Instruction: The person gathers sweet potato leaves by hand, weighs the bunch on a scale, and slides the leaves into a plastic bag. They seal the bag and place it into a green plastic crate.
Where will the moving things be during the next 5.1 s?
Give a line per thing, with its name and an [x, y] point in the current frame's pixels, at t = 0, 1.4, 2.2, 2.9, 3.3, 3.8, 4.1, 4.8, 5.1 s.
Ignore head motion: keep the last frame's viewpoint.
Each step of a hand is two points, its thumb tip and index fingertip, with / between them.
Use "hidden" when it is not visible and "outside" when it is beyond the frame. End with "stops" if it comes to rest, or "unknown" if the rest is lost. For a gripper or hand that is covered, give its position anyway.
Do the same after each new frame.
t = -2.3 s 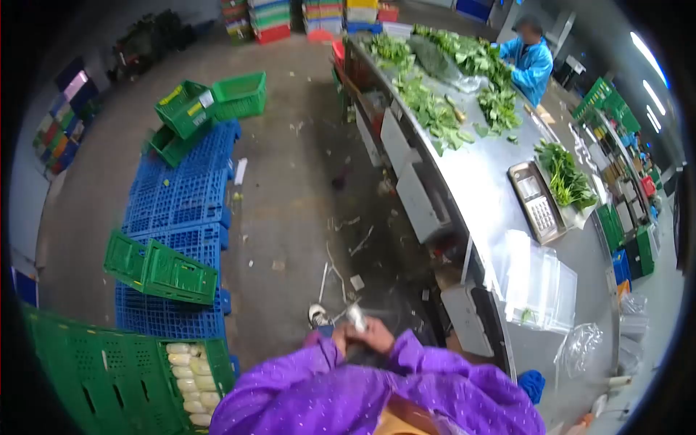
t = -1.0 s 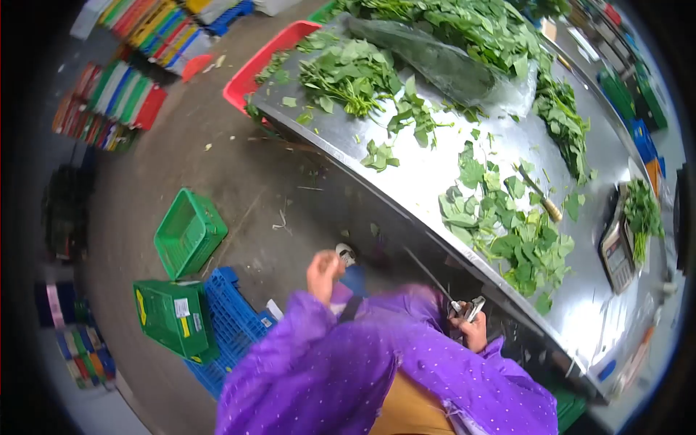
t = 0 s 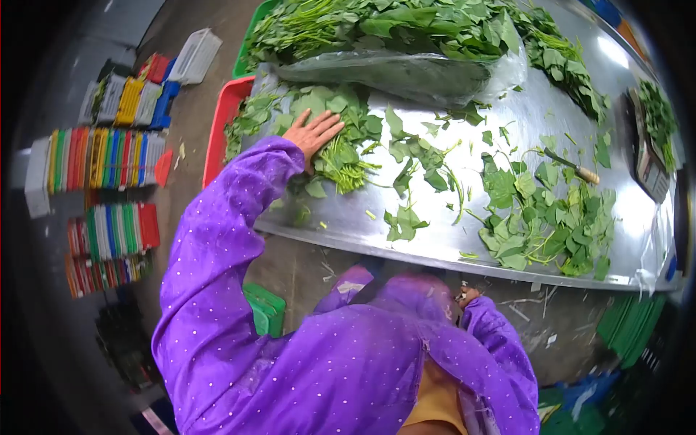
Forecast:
large bunch of sweet potato leaves: [335, 136] [294, 179] [332, 192] [351, 202] [357, 200] [364, 177] [342, 221] [339, 204] [342, 201]
left hand: [309, 170]/[343, 123] [279, 190]/[280, 159] [298, 173]/[319, 182] [308, 190]/[326, 198] [347, 225]/[349, 215] [362, 222]/[369, 220] [308, 258]/[308, 253] [320, 253]/[333, 219] [334, 254]/[342, 212]
right hand: [455, 302]/[460, 295] [294, 187]/[304, 190] [342, 196]/[357, 189] [359, 212]/[367, 206] [365, 214]/[379, 205] [372, 200]/[366, 191] [437, 224]/[424, 220] [327, 220]/[355, 179] [336, 216]/[343, 196]

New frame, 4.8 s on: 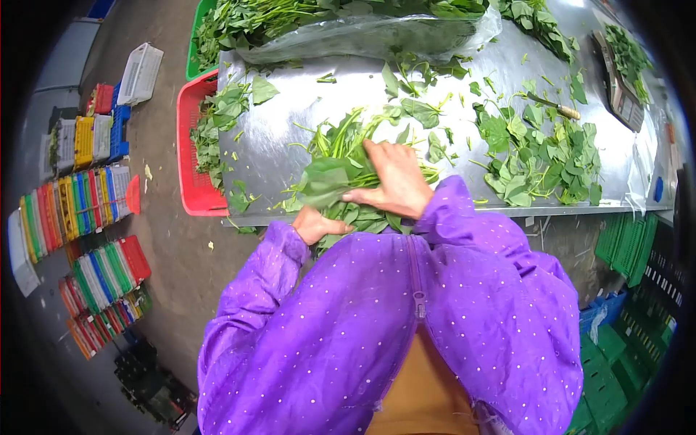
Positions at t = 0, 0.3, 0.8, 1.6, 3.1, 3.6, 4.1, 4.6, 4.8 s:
large bunch of sweet potato leaves: [353, 177] [354, 173] [353, 174] [365, 160] [380, 177] [376, 178] [382, 174] [409, 176] [405, 179]
left hand: [349, 233]/[350, 194] [361, 229]/[356, 185] [346, 230]/[346, 199] [350, 209]/[350, 170] [367, 237]/[368, 195] [381, 236]/[380, 186] [384, 237]/[370, 183] [388, 235]/[375, 190] [386, 236]/[377, 186]
right hand: [352, 195]/[368, 148] [358, 189]/[360, 167] [515, 71]/[514, 65] [414, 165]/[392, 165] [530, 86]/[528, 80] [408, 180]/[413, 154] [400, 172]/[395, 143] [500, 139]/[492, 134] [517, 116]/[508, 109]

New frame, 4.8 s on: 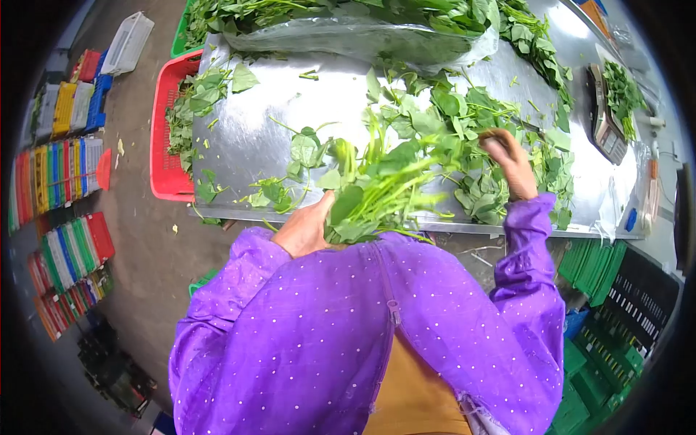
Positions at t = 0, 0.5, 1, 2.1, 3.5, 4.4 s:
large bunch of sweet potato leaves: [375, 190] [387, 196] [381, 198] [393, 222] [361, 192] [356, 181]
left hand: [350, 244]/[345, 194] [345, 240]/[343, 198] [355, 229]/[359, 178] [358, 246]/[393, 220] [315, 239]/[321, 195] [318, 234]/[320, 199]
right hand: [498, 141]/[489, 131] [441, 132]/[427, 139] [386, 190]/[384, 170] [380, 218]/[365, 215] [387, 190]/[367, 196] [465, 124]/[456, 126]

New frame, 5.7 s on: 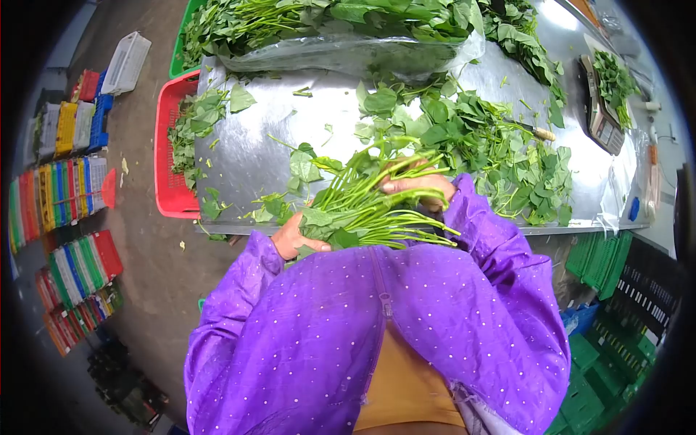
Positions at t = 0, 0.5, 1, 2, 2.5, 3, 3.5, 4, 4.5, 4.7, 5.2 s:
large bunch of sweet potato leaves: [364, 207] [372, 207] [378, 217] [383, 224] [355, 222] [369, 142] [378, 151] [428, 105] [425, 136] [436, 134] [388, 137]
left hand: [328, 252]/[328, 207] [327, 258]/[333, 219] [335, 261]/[342, 226] [336, 265]/[349, 228] [323, 232]/[336, 173] [370, 210]/[374, 201] [353, 198]/[360, 193] [295, 172]/[315, 165] [305, 171]/[318, 159] [263, 177]/[279, 151] [381, 173]/[392, 170]
right hand: [390, 189]/[381, 179] [446, 140]/[427, 116] [413, 174]/[414, 171] [487, 136]/[473, 136] [399, 246]/[379, 233] [385, 193]/[381, 178] [388, 183]/[376, 183] [427, 153]/[421, 149] [404, 165]/[390, 151] [420, 162]/[411, 152] [400, 160]/[387, 159]

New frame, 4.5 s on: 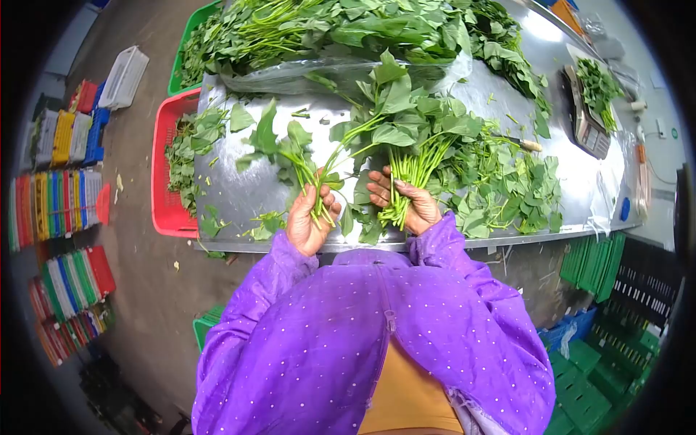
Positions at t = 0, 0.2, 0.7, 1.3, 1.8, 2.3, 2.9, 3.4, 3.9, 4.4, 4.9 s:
large bunch of sweet potato leaves: [419, 152] [429, 150] [383, 155] [382, 171] [378, 171] [381, 166] [366, 145] [380, 142] [401, 179] [433, 199] [545, 172]
left hand: [307, 187]/[319, 176] [268, 192]/[282, 167] [377, 190]/[387, 187] [365, 226]/[385, 196] [372, 224]/[383, 198] [382, 191]/[394, 191] [388, 187]/[396, 167] [399, 206]/[408, 166] [410, 223]/[419, 212] [441, 245]/[446, 223] [544, 215]/[547, 195]
right hand: [400, 180]/[386, 168] [414, 177]/[405, 169] [396, 177]/[383, 176] [403, 191]/[399, 185] [395, 193]/[395, 181] [395, 188]/[400, 181] [429, 202]/[425, 195] [457, 176]/[446, 166] [428, 198]/[427, 200] [461, 211]/[457, 217] [562, 188]/[555, 189]

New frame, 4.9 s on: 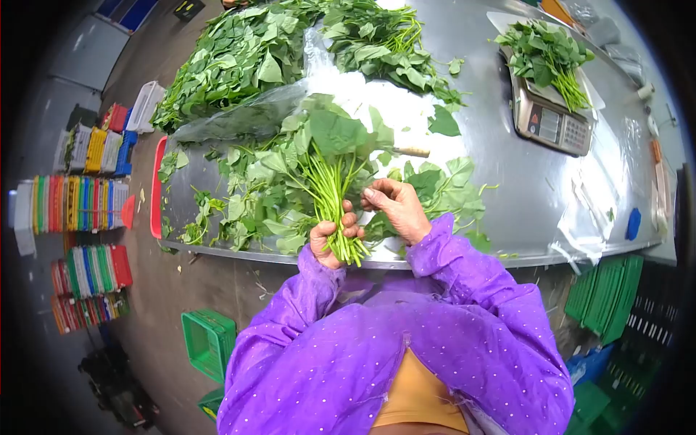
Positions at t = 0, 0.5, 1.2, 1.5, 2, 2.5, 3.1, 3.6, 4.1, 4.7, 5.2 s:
large bunch of sweet potato leaves: [326, 174] [348, 161] [330, 151] [361, 157] [395, 151] [445, 146] [477, 141] [589, 111] [548, 56] [572, 72] [572, 72]
small bunch of sweet potato leaves: hidden hidden hidden hidden hidden hidden [395, 214] [384, 170] [417, 168] [481, 174] [484, 178]
left hand: [327, 228]/[346, 203] [362, 207]/[371, 187] [339, 199]/[355, 184] [370, 192]/[383, 178] [442, 177]/[433, 165] [471, 183]/[467, 173] [456, 186]/[452, 179] [420, 158]/[419, 155] [444, 175]/[442, 171] [521, 178]/[518, 178] [512, 196]/[511, 195]
right hand: [366, 191]/[365, 195] [388, 218]/[383, 210] [367, 168]/[359, 174] [399, 162]/[400, 158] [467, 183]/[460, 183] [467, 158]/[456, 162] [468, 172]/[460, 167] [572, 140]/[568, 143] [554, 70]/[573, 66] [541, 171]/[528, 169] [517, 182]/[506, 182]

